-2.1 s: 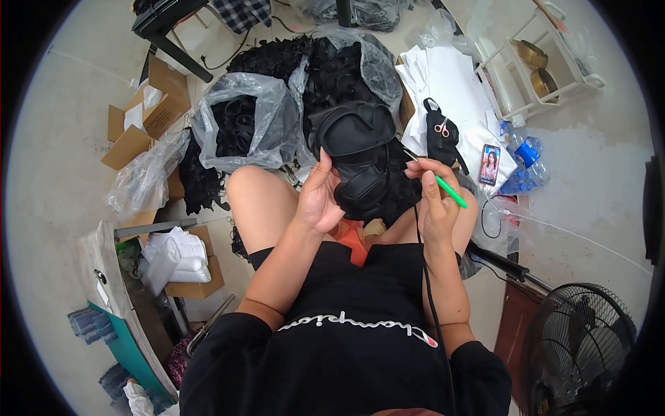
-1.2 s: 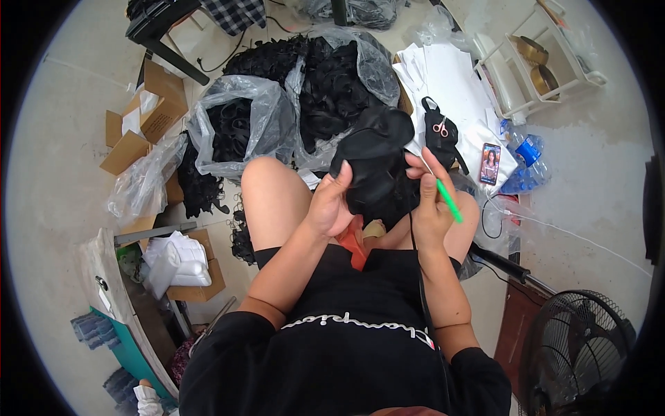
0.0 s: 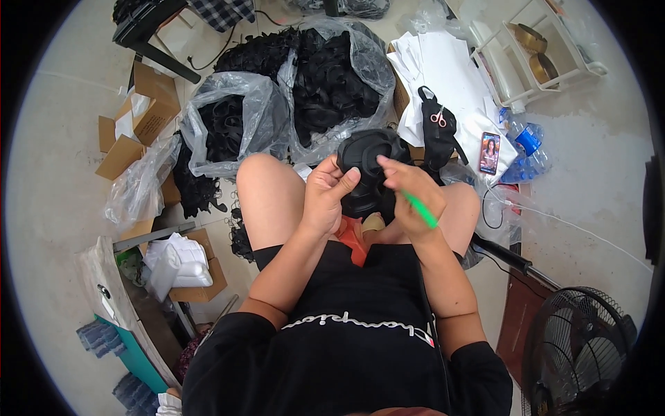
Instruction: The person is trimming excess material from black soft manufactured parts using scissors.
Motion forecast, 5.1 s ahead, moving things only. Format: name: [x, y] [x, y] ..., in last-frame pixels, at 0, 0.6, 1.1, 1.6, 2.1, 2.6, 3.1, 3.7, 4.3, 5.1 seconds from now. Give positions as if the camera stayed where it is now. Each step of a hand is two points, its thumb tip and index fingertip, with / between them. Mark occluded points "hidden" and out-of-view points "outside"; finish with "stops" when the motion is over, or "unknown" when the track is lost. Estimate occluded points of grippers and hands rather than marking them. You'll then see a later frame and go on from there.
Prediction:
green-handled pick tool: [415, 204] [436, 164] [461, 172] [424, 163] [405, 189] [405, 198] [456, 155] [433, 114] [415, 154] [396, 193]
pink-handled scissors: [439, 118] [439, 118] [439, 118] [439, 118] [439, 118] [439, 118] [439, 118] [424, 128] [402, 144] [387, 176]
stack of black molded eye masks: [368, 166] [366, 170] [353, 171] [359, 188] [365, 200] [364, 180] [361, 192] [362, 156] [341, 168] [351, 202]
left hand: [358, 170]/[356, 158] [347, 158]/[379, 161] [362, 163]/[371, 166] [348, 199]/[369, 202] [355, 162]/[378, 190] [344, 161]/[376, 177] [357, 172]/[366, 172] [349, 162]/[358, 159] [351, 157]/[377, 145] [363, 174]/[389, 165]
right hand: [391, 178]/[391, 175] [415, 154]/[406, 152] [430, 163]/[419, 162] [399, 155]/[402, 152] [379, 173]/[378, 177] [384, 176]/[388, 176] [445, 133]/[434, 131] [436, 119]/[439, 120] [424, 150]/[406, 126] [416, 179]/[384, 152]

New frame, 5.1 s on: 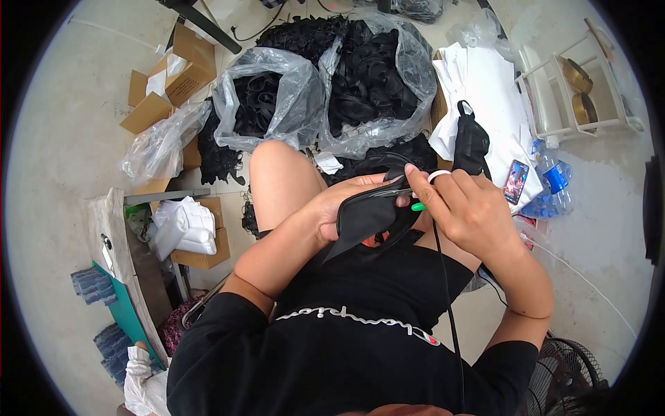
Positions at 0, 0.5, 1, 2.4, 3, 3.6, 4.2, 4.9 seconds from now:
green-handled pick tool: [419, 207] [433, 178] [485, 209] [481, 142] [427, 117] [335, 184] [437, 178] [423, 232]
pink-handled scissors: [414, 188] [426, 173] [491, 209] hidden [468, 143] stops
stack of black molded eye masks: [372, 206] [380, 183] [387, 149] [316, 189] [319, 173] [312, 176] [366, 167] [394, 164]
left hand: [390, 180]/[417, 176] [392, 155]/[406, 145] [325, 106]/[355, 92] [239, 178]/[261, 161] [263, 190]/[272, 175] [322, 221]/[301, 197] [332, 187]/[358, 173] [365, 179]/[390, 185]
right hand: [441, 197]/[416, 163] [397, 190]/[413, 181] [448, 219]/[469, 199] [469, 143]/[486, 147] [418, 130]/[424, 124] [330, 193]/[337, 186] [419, 172]/[413, 182] [397, 199]/[402, 189]

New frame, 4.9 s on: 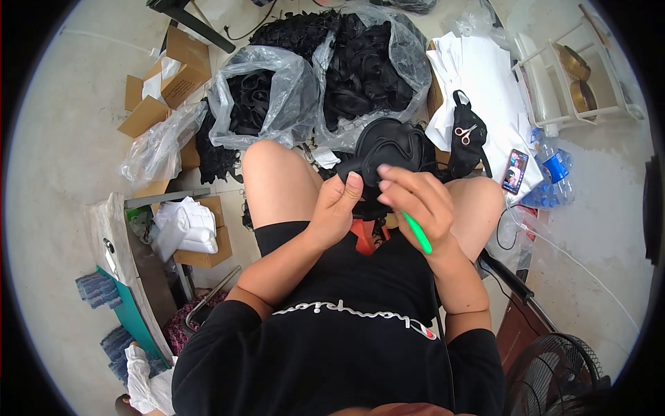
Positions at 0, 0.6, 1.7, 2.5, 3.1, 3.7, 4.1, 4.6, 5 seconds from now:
green-handled pick tool: [414, 227] [501, 132] [397, 219] [406, 216] [426, 207] [403, 212] [398, 229] [447, 171] [452, 167]
stack of black molded eye masks: [382, 158] [276, 173] [356, 160] [370, 159] [340, 164] [341, 163] [356, 168] [356, 151] [351, 150]
left hand: [354, 174]/[380, 178] [207, 179]/[237, 154] [348, 169]/[358, 162] [347, 155]/[368, 157] [369, 194]/[371, 186] [367, 194]/[370, 187] [365, 193]/[367, 176] [322, 158]/[357, 158] [314, 167]/[335, 180]
right hand: [386, 193]/[390, 183] [491, 126]/[490, 128] [370, 200]/[375, 188] [382, 184]/[382, 179] [392, 201]/[393, 191] [381, 200]/[386, 190] [379, 195]/[382, 187] [424, 157]/[415, 153] [446, 160]/[430, 157]

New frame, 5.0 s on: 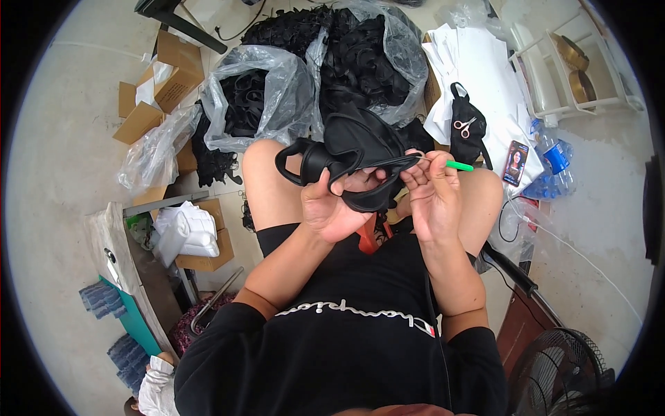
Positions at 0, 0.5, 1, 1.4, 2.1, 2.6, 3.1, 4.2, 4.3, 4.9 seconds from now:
green-handled pick tool: [454, 164] [437, 183] [473, 111] [464, 118] [492, 190] [473, 234] [408, 239] [407, 227] [409, 227] [438, 177]
pink-handled scissors: [464, 127] [464, 127] hidden hidden [484, 194] [469, 223] [387, 239] [381, 231] [383, 230] [410, 183]
stack of black molded eye masks: [351, 151] [381, 180] [364, 155] [376, 143] [356, 147] [360, 161] [353, 164] [349, 166] [351, 166] [357, 164]
left hand: [314, 170]/[335, 183] [350, 160]/[385, 178] [357, 164]/[362, 158] [353, 153]/[374, 153] [329, 152]/[356, 148] [340, 165]/[372, 164] [350, 179]/[380, 172] [351, 185]/[373, 184] [351, 184]/[375, 180] [370, 187]/[390, 170]
right hand: [448, 157]/[432, 155] [418, 196]/[408, 199] [468, 115]/[472, 120] [463, 125]/[469, 126] [483, 194]/[491, 186] [473, 241]/[479, 226] [393, 263]/[390, 242] [383, 253]/[379, 232] [385, 253]/[380, 234] [406, 183]/[419, 162]

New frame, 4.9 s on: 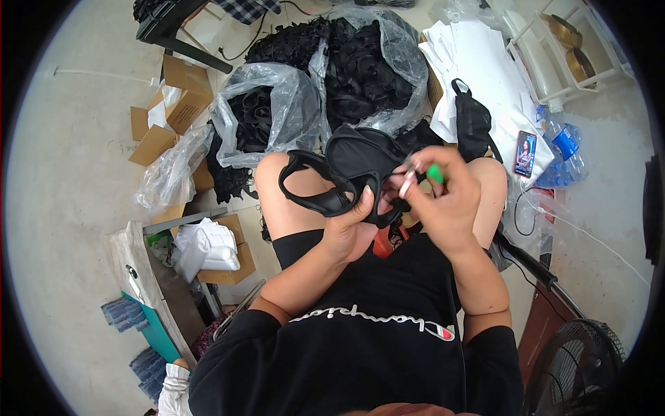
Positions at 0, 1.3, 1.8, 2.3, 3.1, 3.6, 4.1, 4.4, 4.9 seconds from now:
green-handled pick tool: [434, 174] [496, 151] [442, 155] [478, 113] [422, 96] [432, 153] [427, 206] [418, 207] [466, 205]
pink-handled scissors: [408, 182] [482, 163] [434, 162] [472, 118] [498, 147] stops
stack of black molded eye masks: [355, 168] [309, 155] [283, 154] [340, 195] [356, 172] [373, 183] [374, 172] [363, 178] [370, 185]
left hand: [369, 189]/[388, 171] [295, 177]/[310, 168] [251, 180]/[274, 152] [309, 168]/[352, 157] [282, 140]/[303, 107] [315, 179]/[350, 170] [319, 184]/[368, 172] [320, 182]/[368, 170] [322, 185]/[364, 166]
right hand: [404, 182]/[414, 160] [479, 163]/[481, 142] [427, 164]/[431, 150] [468, 117]/[479, 124] [424, 99]/[416, 108] [417, 174]/[420, 151] [391, 212]/[393, 207] [383, 217]/[385, 210] [432, 150]/[435, 143]

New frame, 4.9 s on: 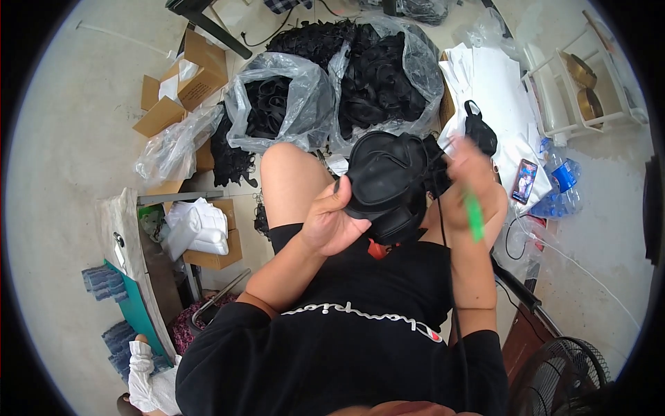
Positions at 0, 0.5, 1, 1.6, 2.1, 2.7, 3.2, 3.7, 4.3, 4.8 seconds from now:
green-handled pick tool: [473, 213] [511, 127] [450, 182] [401, 217] [460, 164] [433, 195] [449, 190] [516, 162] [488, 166] [507, 159]
pink-handled scissors: [503, 169] [503, 169] [503, 169] [503, 169] [503, 169] [503, 169] [503, 169] hidden hidden [502, 152]
stack of black molded eye masks: [387, 182] [326, 190] [348, 187] [355, 174] [385, 193] [381, 208] [382, 193] [377, 177] [412, 182] [395, 165]
left hand: [342, 174]/[383, 164] [253, 185]/[281, 168] [279, 173]/[316, 169] [342, 222]/[349, 162] [335, 242]/[360, 181] [331, 244]/[367, 195] [349, 181]/[377, 172] [352, 180]/[369, 167] [403, 167]/[415, 175] [394, 153]/[396, 153]
right hand: [448, 159]/[452, 152] [506, 123]/[503, 122] [423, 167]/[416, 159] [385, 203]/[389, 197] [440, 149]/[441, 143] [403, 181]/[411, 176] [435, 165]/[438, 169] [508, 148]/[498, 142] [489, 171]/[494, 168] [497, 158]/[492, 157]

